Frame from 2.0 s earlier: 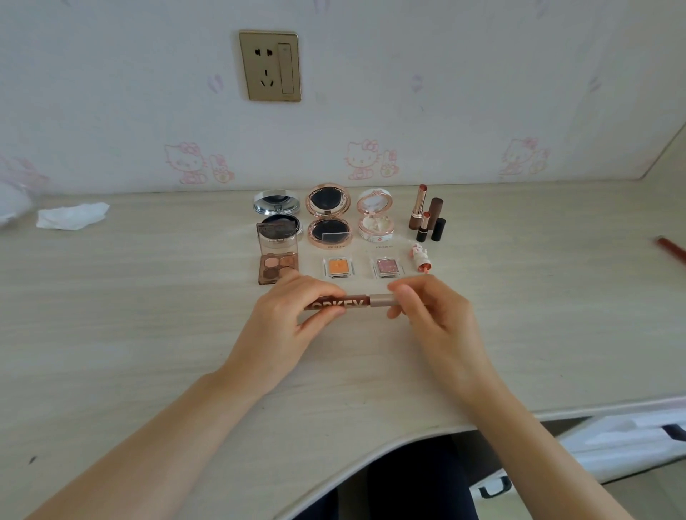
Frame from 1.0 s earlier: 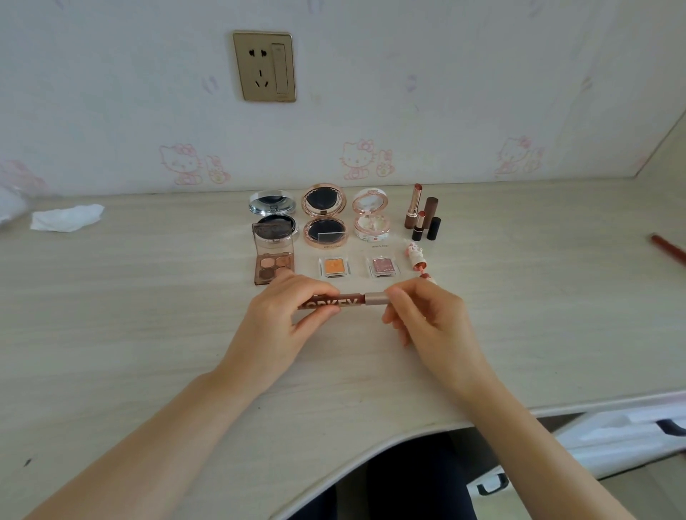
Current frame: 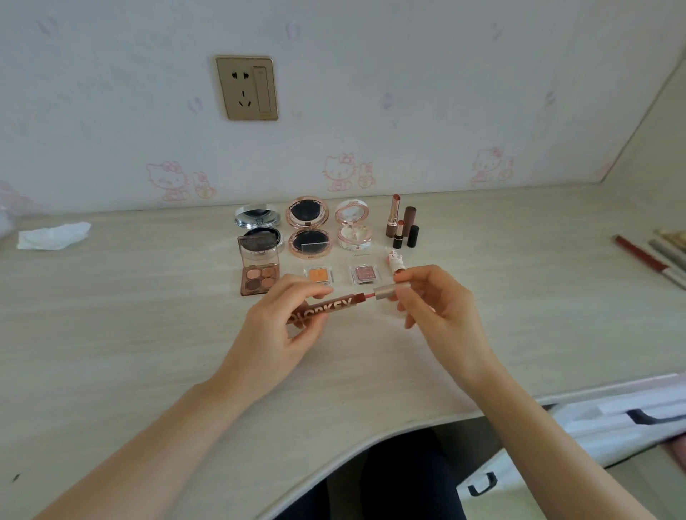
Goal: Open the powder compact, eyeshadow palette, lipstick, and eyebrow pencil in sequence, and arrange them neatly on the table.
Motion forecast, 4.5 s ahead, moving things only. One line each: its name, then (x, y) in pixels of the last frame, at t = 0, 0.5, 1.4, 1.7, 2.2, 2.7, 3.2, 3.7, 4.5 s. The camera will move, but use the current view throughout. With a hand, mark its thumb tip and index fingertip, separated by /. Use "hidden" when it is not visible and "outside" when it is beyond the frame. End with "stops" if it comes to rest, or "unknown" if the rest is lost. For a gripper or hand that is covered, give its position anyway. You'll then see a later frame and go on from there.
brown Colorkey lip gloss with rose-gold cap: (341, 303) (431, 289) (443, 293) (432, 288) (425, 290) (421, 284) (428, 284) stops
left hand: (325, 316)/(331, 291) (434, 331)/(434, 323) (468, 342)/(467, 323) (456, 335)/(455, 322) (453, 335)/(450, 329) (452, 339)/(450, 325) (470, 325)/(471, 320) (581, 286)/(584, 281) (628, 250)/(643, 238)
right hand: (399, 287)/(396, 279) (466, 235)/(460, 231) (432, 246)/(428, 248) (414, 241)/(412, 242) (399, 249)/(408, 250) (420, 246)/(414, 248) (504, 274)/(494, 271) (635, 296)/(623, 286) (674, 277)/(670, 263)

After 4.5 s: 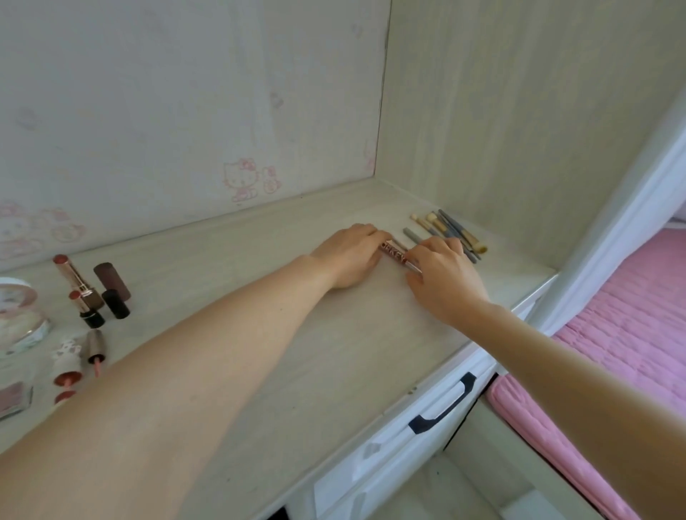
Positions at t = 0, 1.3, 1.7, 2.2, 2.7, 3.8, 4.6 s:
red Colorkey lip gloss with silver cap: (399, 255) (187, 308) outside outside outside outside outside
left hand: (378, 248)/(391, 232) (174, 330)/(160, 317) outside outside outside outside outside
right hand: (414, 268)/(412, 253) (247, 270)/(242, 304) (13, 356)/(26, 391) outside outside outside outside

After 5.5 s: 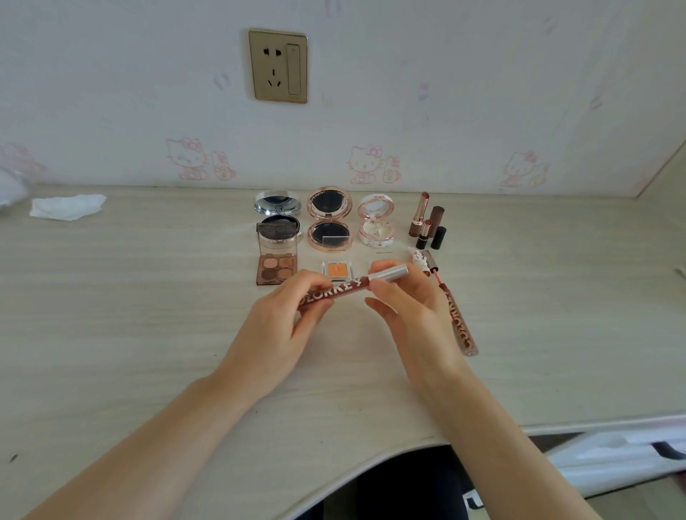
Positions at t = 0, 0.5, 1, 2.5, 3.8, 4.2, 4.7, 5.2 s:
red Colorkey lip gloss with silver cap: (349, 286) (350, 287) (352, 284) (495, 304) (454, 290) (458, 286) (463, 296) (463, 296)
left hand: (333, 301)/(335, 288) (328, 295)/(335, 288) (324, 291)/(333, 293) (518, 368)/(510, 327) (506, 348)/(495, 323) (509, 351)/(503, 321) (549, 325)/(548, 313) (665, 303)/(670, 303)
right hand: (370, 282)/(370, 270) (378, 272)/(386, 255) (389, 270)/(396, 251) (498, 256)/(488, 247) (442, 255)/(437, 248) (477, 256)/(470, 250) (593, 325)/(580, 308) outside

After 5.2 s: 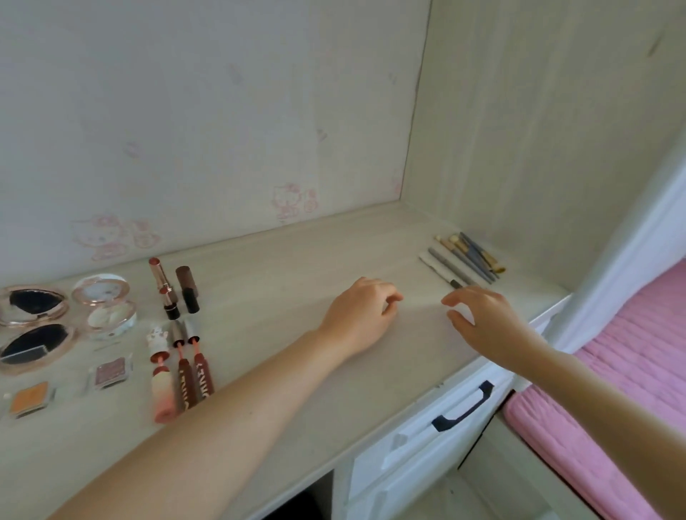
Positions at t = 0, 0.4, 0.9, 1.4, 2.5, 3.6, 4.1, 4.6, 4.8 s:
white eyeliner pen: (439, 271) (446, 275) (435, 287) (384, 304) (21, 418) outside outside (3, 438) (20, 423)
dark grey eyeliner cap: (457, 285) (456, 284) (451, 291) (405, 302) (54, 407) (2, 461) (8, 451) (88, 411) (125, 400)
left hand: (392, 299)/(400, 296) (429, 267)/(445, 255) (423, 276)/(429, 274) (369, 301)/(373, 300) outside/(9, 419) outside outside outside outside
right hand: (449, 311)/(442, 301) (458, 283)/(461, 276) (453, 288)/(455, 286) (413, 303)/(407, 301) (66, 397)/(50, 397) (4, 459)/outside (15, 454)/outside (87, 422)/(60, 416) (130, 397)/(120, 391)

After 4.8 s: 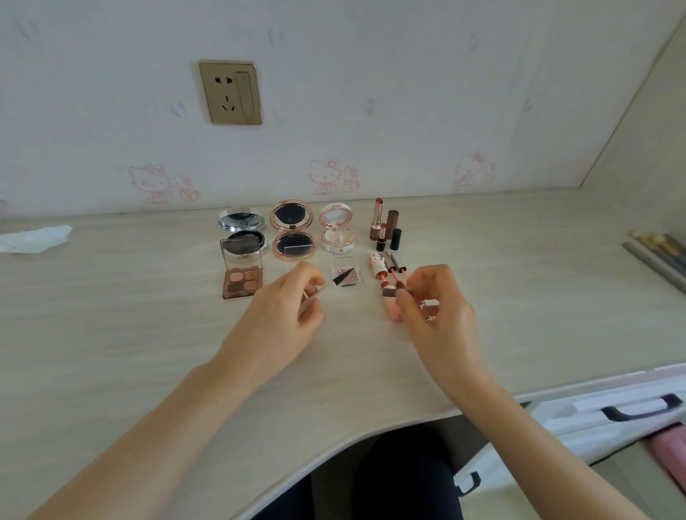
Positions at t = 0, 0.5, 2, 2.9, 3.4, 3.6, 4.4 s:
white eyeliner pen: (318, 289) (417, 292) (418, 271) (420, 279) stops
dark grey eyeliner cap: (392, 293) (465, 277) (444, 287) (434, 284) stops
grey eyebrow pencil: (658, 267) (658, 267) (658, 267) (658, 267) (658, 267) (658, 267) (655, 283)
left hand: (315, 302)/(323, 287) (430, 299)/(433, 285) (449, 306)/(429, 290) (454, 273)/(444, 268) (562, 269)/(562, 261) (609, 264)/(620, 255) (638, 269)/(642, 259)
right hand: (400, 291)/(406, 283) (475, 282)/(465, 277) (456, 288)/(445, 278) (483, 286)/(474, 268) (619, 296)/(609, 280) (666, 293)/(660, 278) (684, 289)/(674, 289)

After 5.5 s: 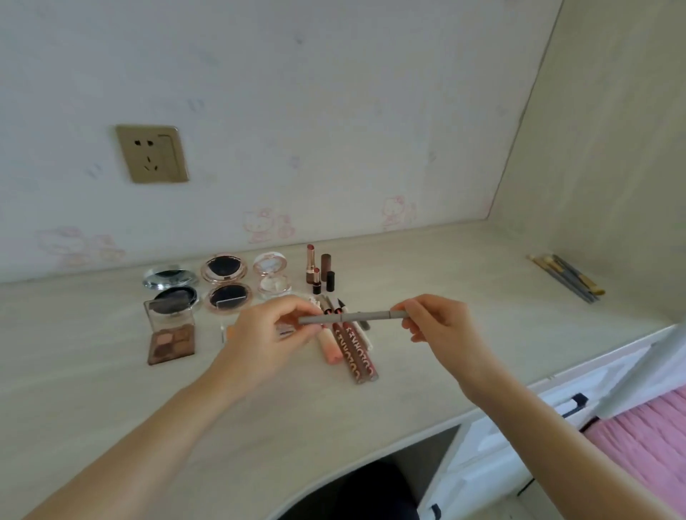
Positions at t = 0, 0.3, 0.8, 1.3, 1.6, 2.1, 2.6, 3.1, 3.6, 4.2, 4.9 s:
grey eyebrow pencil: (354, 316) (275, 330) (227, 339) (217, 358) (215, 363) (214, 365) (210, 362) (208, 343) (305, 346) (394, 330) (384, 322)
light grey eyebrow pencil cap: (399, 314) (318, 322) (260, 316) (249, 336) (247, 348) (241, 352) (264, 338) (300, 323) (357, 311) (416, 324) (410, 329)
left hand: (319, 331)/(326, 315) (234, 350)/(236, 337) (210, 363)/(208, 357) (225, 364)/(235, 341) (238, 360)/(228, 357) (238, 364)/(226, 361) (219, 370)/(222, 360) (223, 352)/(231, 351) (319, 346)/(327, 311) (408, 323)/(399, 302) (408, 360)/(400, 346)
right hand: (407, 303)/(389, 313) (328, 308)/(319, 320) (272, 310)/(267, 308) (254, 333)/(251, 333) (243, 340)/(247, 346) (242, 351)/(230, 346) (267, 340)/(259, 328) (300, 323)/(297, 318) (366, 310)/(357, 306) (420, 332)/(412, 321) (425, 343)/(413, 321)

